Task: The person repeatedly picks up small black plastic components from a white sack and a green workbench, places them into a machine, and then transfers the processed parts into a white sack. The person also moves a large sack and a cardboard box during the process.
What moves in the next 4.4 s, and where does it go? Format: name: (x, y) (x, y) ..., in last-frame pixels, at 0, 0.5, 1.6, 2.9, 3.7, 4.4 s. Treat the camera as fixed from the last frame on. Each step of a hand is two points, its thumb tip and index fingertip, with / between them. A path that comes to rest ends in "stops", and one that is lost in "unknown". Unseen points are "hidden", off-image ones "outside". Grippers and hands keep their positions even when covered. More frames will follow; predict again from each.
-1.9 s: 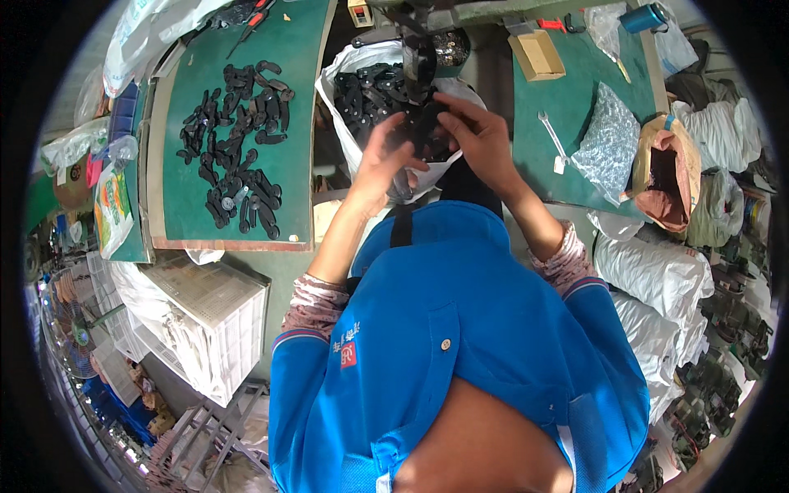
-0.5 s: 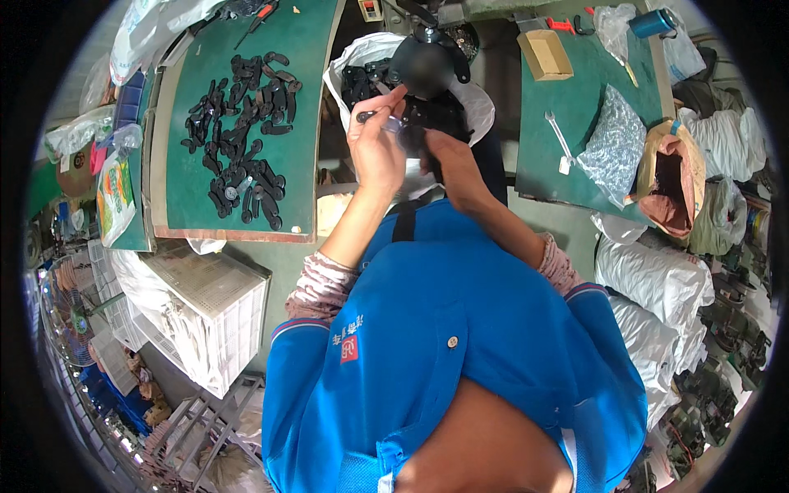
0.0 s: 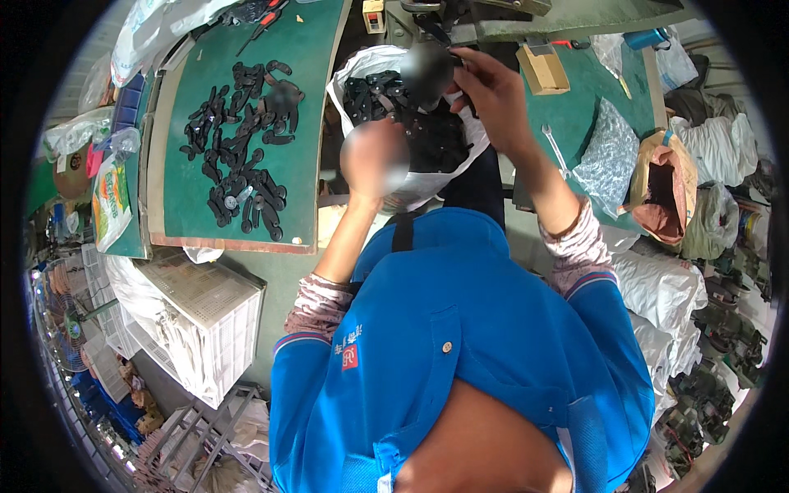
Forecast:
black curved plastic piece: (451, 62) (436, 80) hidden hidden hidden hidden
handful of black plastic pieces: hidden (277, 106) (261, 120) (392, 128) (391, 125) (389, 59)
black curved plastic piece: hidden hidden hidden hidden (456, 117) (469, 69)
left hand: (383, 138)/(388, 121) (296, 110)/(249, 122) (261, 129)/(247, 122) (380, 116)/(395, 107) (421, 132)/(422, 119) (421, 63)/(420, 57)
right hand: (455, 73)/(448, 62) (464, 91)/(455, 94) (461, 149)/(458, 142) (449, 152)/(434, 135) (445, 125)/(442, 108) (454, 69)/(457, 79)

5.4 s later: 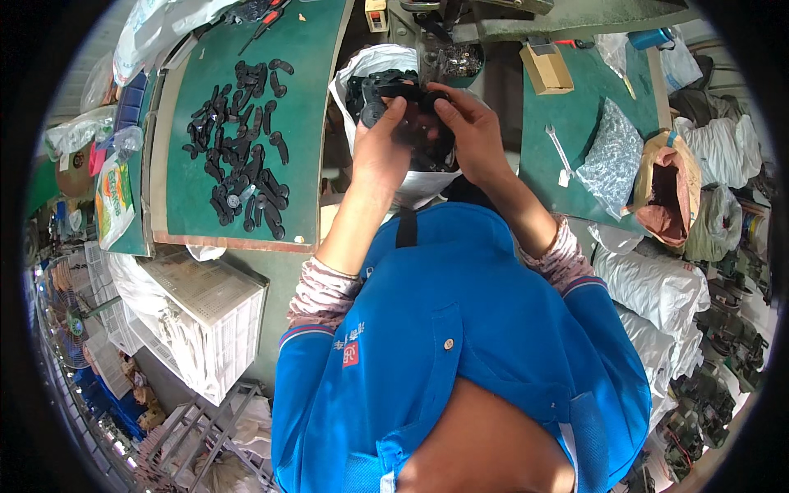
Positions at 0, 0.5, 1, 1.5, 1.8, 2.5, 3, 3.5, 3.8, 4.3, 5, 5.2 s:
handful of black plastic pieces: (374, 108) (402, 130) (416, 137) (426, 128) (440, 69) (445, 76) hidden hidden hidden hidden hidden hidden
black curved plastic piece: (425, 96) (437, 57) hidden hidden hidden hidden hidden hidden hidden hidden hidden hidden
black curved plastic piece: (280, 147) (280, 147) (280, 147) (280, 147) (280, 147) (280, 147) (280, 147) (280, 147) (288, 125) (307, 149) (323, 188) (353, 165)
handful of black plastic pieces: hidden hidden hidden hidden (263, 203) (263, 203) (256, 192) (254, 185) (252, 185) (247, 212) (254, 197) (269, 189)
left hand: (401, 104)/(403, 91) (403, 127)/(404, 111) (416, 140)/(422, 124) (417, 123)/(423, 109) (425, 67)/(434, 63) (286, 199)/(230, 213) (291, 188)/(257, 208) (293, 186)/(272, 198) (293, 191)/(280, 199) (271, 205)/(270, 209) (284, 196)/(268, 197) (305, 183)/(300, 177)
right hand: (440, 102)/(429, 87) (443, 69)/(436, 59) (448, 137)/(444, 137) (461, 136)/(454, 134) (467, 87)/(461, 98) (469, 81)/(455, 95) (428, 120)/(433, 100) (305, 150)/(311, 141) (293, 149)/(291, 130) (317, 153)/(317, 146) (325, 185)/(326, 189) (351, 158)/(342, 158)

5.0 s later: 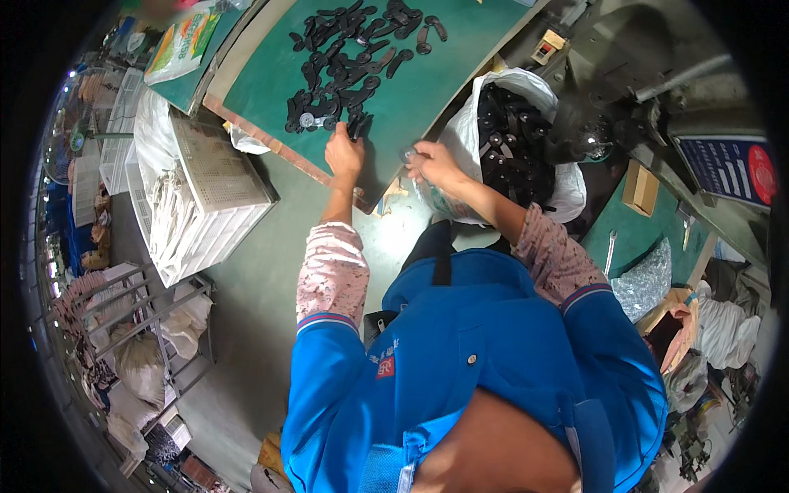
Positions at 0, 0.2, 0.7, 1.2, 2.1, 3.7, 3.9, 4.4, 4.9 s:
black curved plastic piece: (412, 158) (463, 162) (590, 200) (602, 148) hidden hidden hidden hidden hidden
handful of black plastic pieces: (357, 128) (401, 139) (540, 186) (552, 188) (537, 221) (522, 202) (518, 217) (529, 222) (540, 195)
left hand: (360, 137)/(345, 128) (397, 142)/(395, 134) (517, 161)/(521, 163) (524, 148)/(531, 145) (524, 182)/(534, 183) (512, 153)/(520, 148) (518, 162)/(530, 179) (527, 158)/(535, 166) (525, 152)/(522, 145)
right hand: (411, 155)/(408, 158) (459, 152)/(450, 145) (586, 173)/(584, 152) (591, 146)/(583, 143) (569, 212)/(564, 187) (571, 220)/(575, 211) (549, 214)/(549, 191) (604, 149)/(597, 144) (518, 204)/(513, 200)

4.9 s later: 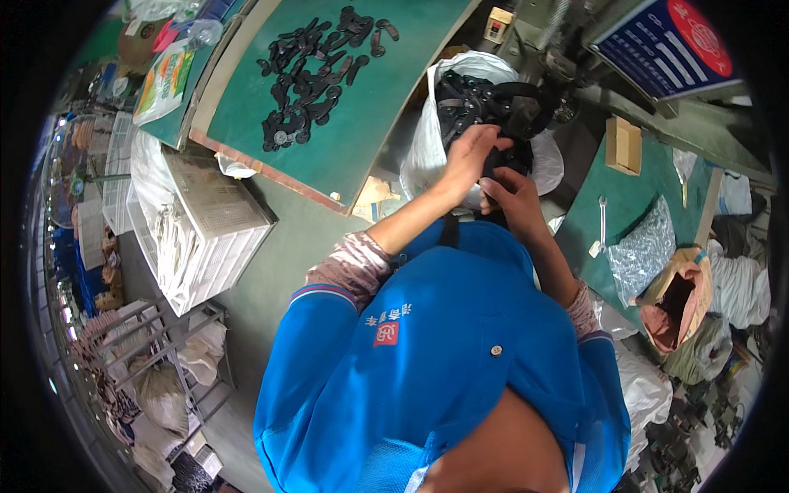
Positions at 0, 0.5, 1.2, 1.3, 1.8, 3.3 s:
handful of black plastic pieces: (497, 163) (543, 185) (516, 180) (516, 181) (517, 178) (544, 110)
handful of black plastic pieces: (282, 131) (289, 124) (303, 112) (303, 112) (308, 115) (469, 120)
left hand: (485, 128)/(485, 123) (306, 143)/(277, 117) (329, 129)/(302, 103) (327, 127)/(303, 102) (319, 132)/(303, 118) (470, 150)/(479, 137)
right hand: (489, 181)/(484, 179) (537, 197)/(535, 203) (510, 191)/(509, 195) (509, 191)/(507, 196) (507, 188)/(511, 184) (562, 116)/(562, 99)

